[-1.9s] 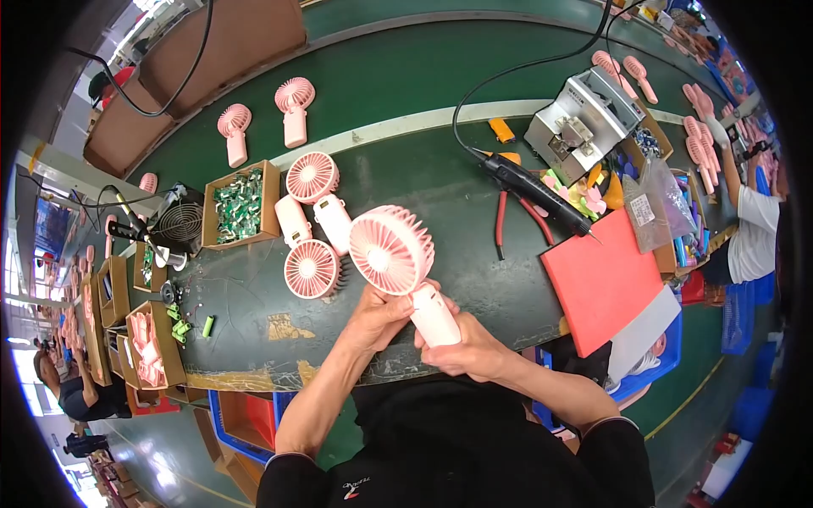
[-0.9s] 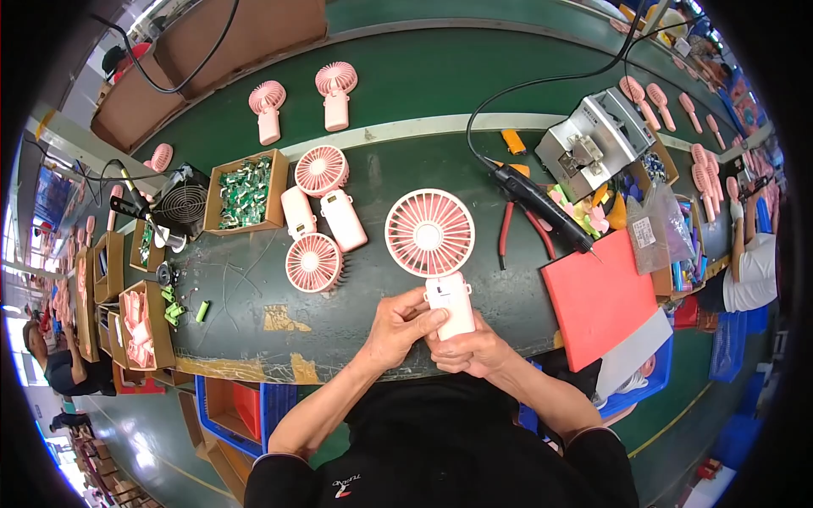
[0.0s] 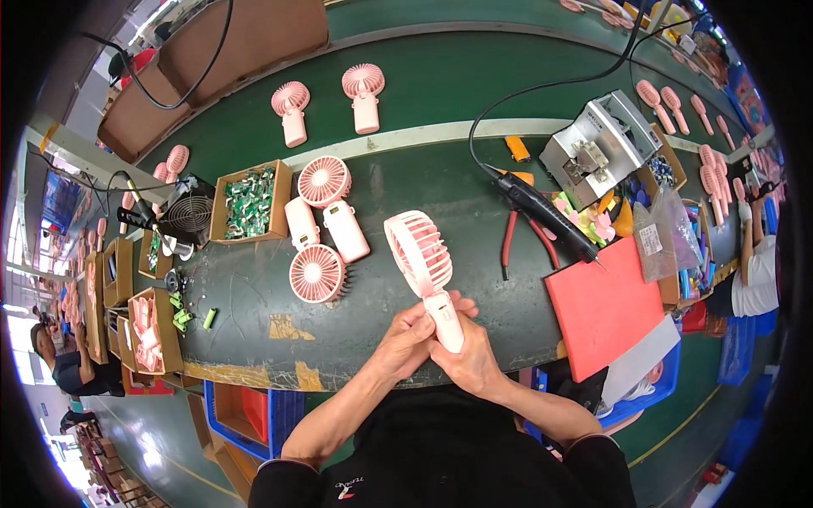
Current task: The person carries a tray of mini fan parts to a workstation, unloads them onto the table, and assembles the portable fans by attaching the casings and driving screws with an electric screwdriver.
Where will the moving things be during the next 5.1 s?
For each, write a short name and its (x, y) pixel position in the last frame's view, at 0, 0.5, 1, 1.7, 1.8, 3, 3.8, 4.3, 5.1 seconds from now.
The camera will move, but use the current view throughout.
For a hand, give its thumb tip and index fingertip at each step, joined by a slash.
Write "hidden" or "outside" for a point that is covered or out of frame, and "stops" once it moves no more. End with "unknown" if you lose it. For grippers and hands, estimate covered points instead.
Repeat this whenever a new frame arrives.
pink handheld mini fan: (427, 277) (431, 273) (433, 273) (448, 273) (493, 286) (444, 219) (463, 194) (486, 182) (486, 183)
black corded electric screwdriver: (549, 216) (549, 216) (549, 216) (549, 216) (549, 216) (542, 212) (581, 112) (518, 58) (465, 66)
left hand: (429, 318)/(458, 295) (437, 316)/(453, 309) (441, 312)/(453, 306) (455, 338)/(457, 319) (474, 364)/(474, 333) (466, 271)/(465, 243) (483, 239)/(477, 214) (495, 226)/(494, 203) (497, 223)/(495, 204)
right hand: (433, 340)/(437, 322) (428, 358)/(428, 352) (434, 356)/(429, 354) (446, 368)/(438, 358) (446, 377)/(445, 363) (544, 240)/(556, 210) (621, 82)/(560, 65) (613, 107)/(539, 63) (509, 128)/(518, 98)

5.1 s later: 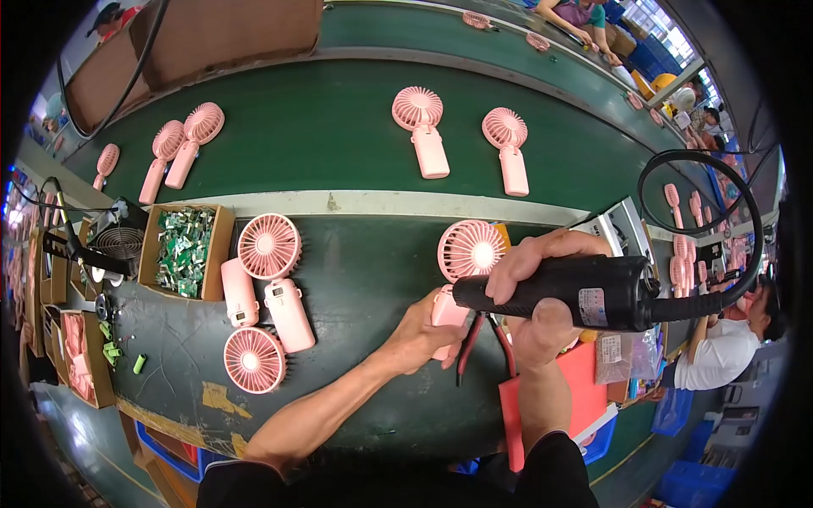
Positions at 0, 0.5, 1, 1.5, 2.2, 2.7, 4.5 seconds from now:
pink handheld mini fan: (461, 279) (428, 297) (445, 292) (457, 284) (512, 352) (493, 287) (419, 292)
black corded electric screwdriver: (559, 291) (513, 316) (544, 331) (580, 290) (617, 280) (659, 318) (636, 325)
left hand: (466, 331)/(467, 304) (467, 333)/(476, 298) (461, 327)/(469, 288) (447, 324)/(446, 295) (434, 329)/(445, 308) (443, 317)/(442, 301) (424, 288)/(430, 288)
right hand: (542, 316)/(553, 236) (555, 301)/(546, 253) (565, 331)/(578, 251) (552, 284)/(565, 226) (466, 282)/(513, 243) (644, 318)/(628, 248) (680, 313)/(658, 244)

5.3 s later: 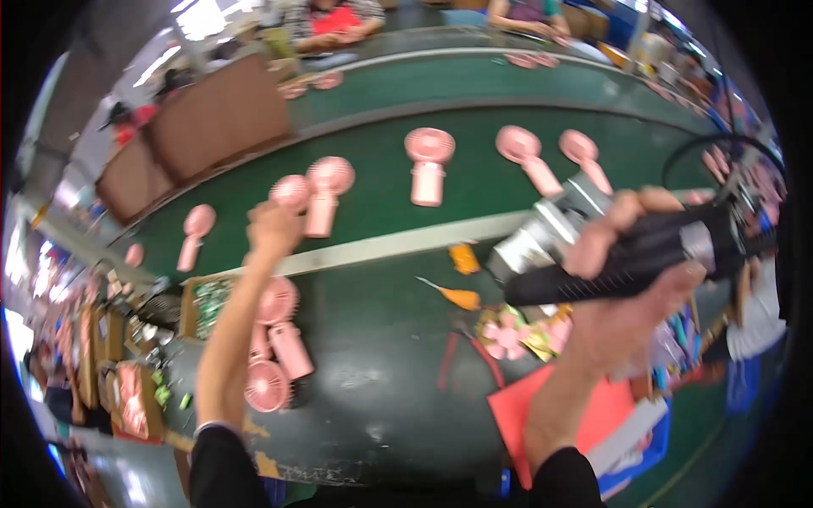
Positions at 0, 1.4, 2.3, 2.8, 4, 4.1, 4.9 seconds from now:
pink handheld mini fan: (287, 201) (406, 305) (394, 304) (398, 302) (417, 308) (417, 305) (384, 302)
black corded electric screwdriver: (622, 260) (458, 276) (416, 290) (421, 288) (544, 226) (611, 217) (467, 262)
left hand: (315, 211)/(299, 210) (438, 351)/(436, 321) (439, 351)/(436, 323) (438, 353)/(439, 326) (424, 353)/(425, 329) (422, 350)/(419, 324) (422, 342)/(416, 323)
right hand: (700, 276)/(653, 182) (468, 285)/(469, 210) (394, 301)/(427, 248) (387, 307)/(413, 245) (463, 236)/(500, 215) (543, 190)/(573, 189) (442, 253)/(463, 203)

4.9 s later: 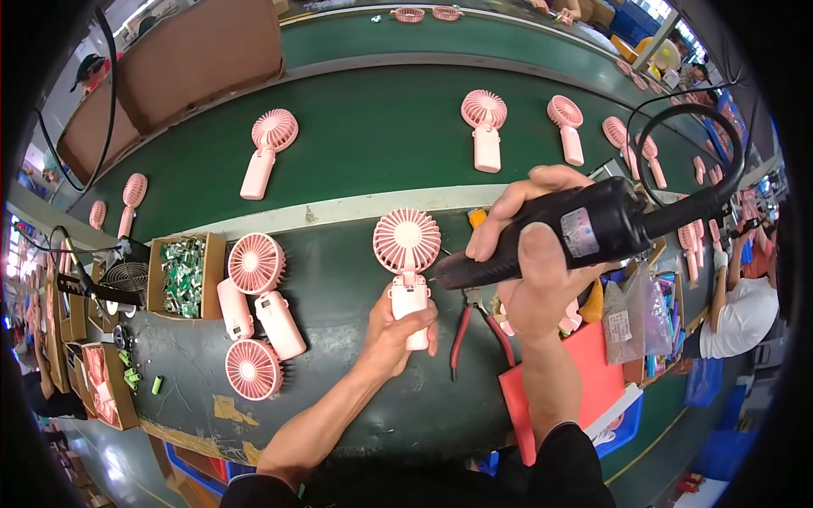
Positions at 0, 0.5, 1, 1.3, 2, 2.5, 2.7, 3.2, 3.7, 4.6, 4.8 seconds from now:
pink handheld mini fan: (408, 269) (412, 270) (424, 268) (438, 339) (440, 253) (408, 254) (412, 259) (413, 253) (465, 135) (502, 123) (502, 123)
pink handheld mini fan: (267, 291) (267, 291) (267, 291) (267, 291) (267, 291) (267, 291) (267, 291) (267, 291) (267, 291) (305, 261) (351, 252)
black corded electric screwdriver: (549, 236) (525, 231) (524, 231) (433, 228) (614, 234) (612, 232) (609, 234) (618, 229) (653, 264) (648, 282) (622, 263)
left hand: (432, 312)/(422, 288) (437, 314)/(427, 287) (433, 321)/(428, 295) (412, 313)/(412, 285) (405, 290)/(422, 273) (419, 302)/(411, 288) (409, 296)/(413, 289) (408, 290)/(415, 286) (464, 154)/(459, 151) (310, 307)/(284, 280) (355, 309)/(335, 277)
right hand: (527, 223)/(541, 166) (497, 220)/(515, 171) (445, 235)/(477, 204) (393, 241)/(444, 210) (599, 214)/(584, 188) (673, 209)/(633, 159) (671, 215)/(628, 161) (678, 211)/(636, 158) (711, 252)/(684, 195) (698, 269)/(672, 188) (674, 262)/(633, 177)

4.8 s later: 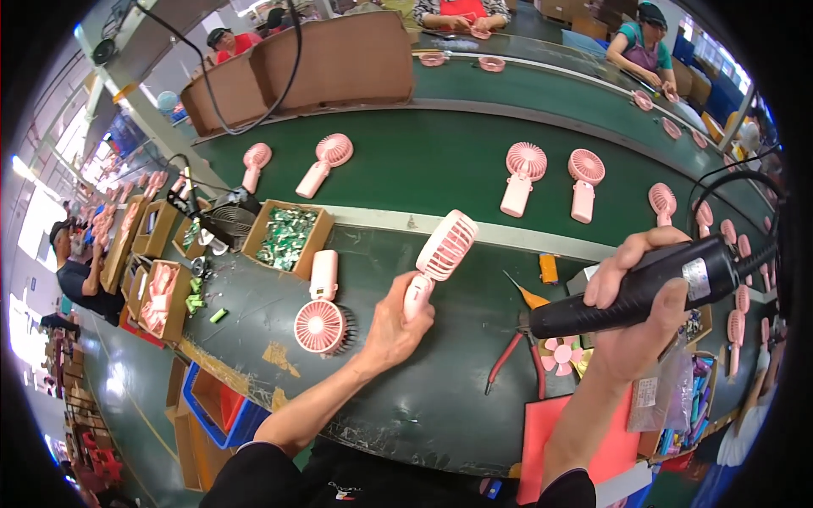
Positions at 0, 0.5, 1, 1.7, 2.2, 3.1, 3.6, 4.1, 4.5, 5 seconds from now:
pink handheld mini fan: (438, 262) (466, 283) (462, 288) (469, 291) (465, 291) (466, 288) (466, 291) (470, 293) stops
black corded electric screwdriver: (639, 290) (559, 249) (562, 249) (536, 267) (510, 279) (528, 272) (503, 280) (519, 273) (505, 275) (494, 275)
left hand: (427, 309)/(419, 279) (468, 313)/(477, 299) (445, 298)/(467, 320) (472, 329)/(475, 312) (474, 326)/(473, 309) (469, 327)/(473, 307) (471, 327)/(472, 307) (470, 331)/(472, 313) stops
right hand: (676, 287)/(658, 227) (600, 233)/(565, 186) (616, 244)/(575, 183) (536, 293)/(543, 228) (480, 286)/(516, 251) (529, 275)/(546, 239) (476, 290)/(511, 256) (503, 279)/(530, 242) (498, 287)/(523, 241) (478, 285)/(508, 248)

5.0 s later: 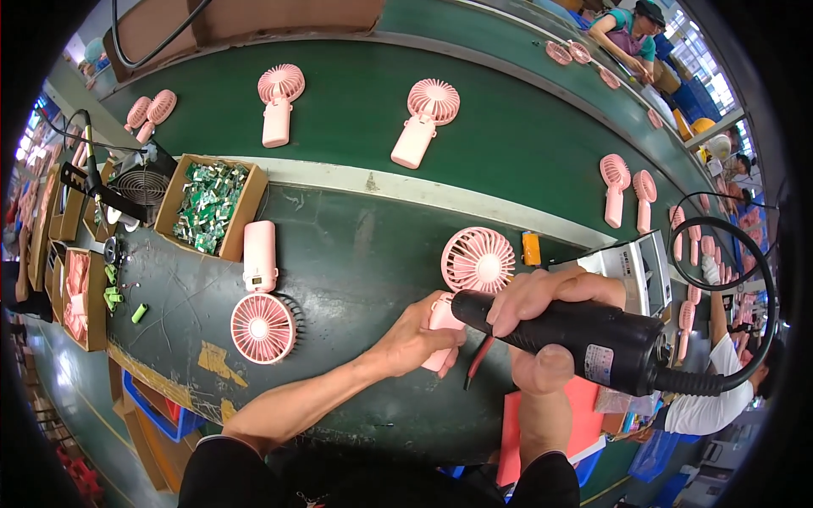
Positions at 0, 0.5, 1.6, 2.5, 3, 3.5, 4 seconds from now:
pink handheld mini fan: (465, 291) (463, 289) (432, 263) (436, 251) (442, 286) (434, 278) (407, 307)
black corded electric screwdriver: (561, 335) (622, 350) (540, 332) (470, 316) (572, 333) (582, 321) (439, 238)
left hand: (461, 337)/(465, 313) (464, 339)/(463, 314) (425, 324)/(426, 300) (405, 320)/(412, 308) (449, 332)/(449, 309) (443, 324)/(441, 302) (417, 313)/(420, 286)
right hand: (551, 365)/(571, 282) (659, 411)/(671, 300) (463, 347)/(495, 293) (429, 340)/(499, 287) (527, 364)/(554, 281) (554, 339)/(581, 261) (414, 286)/(451, 233)

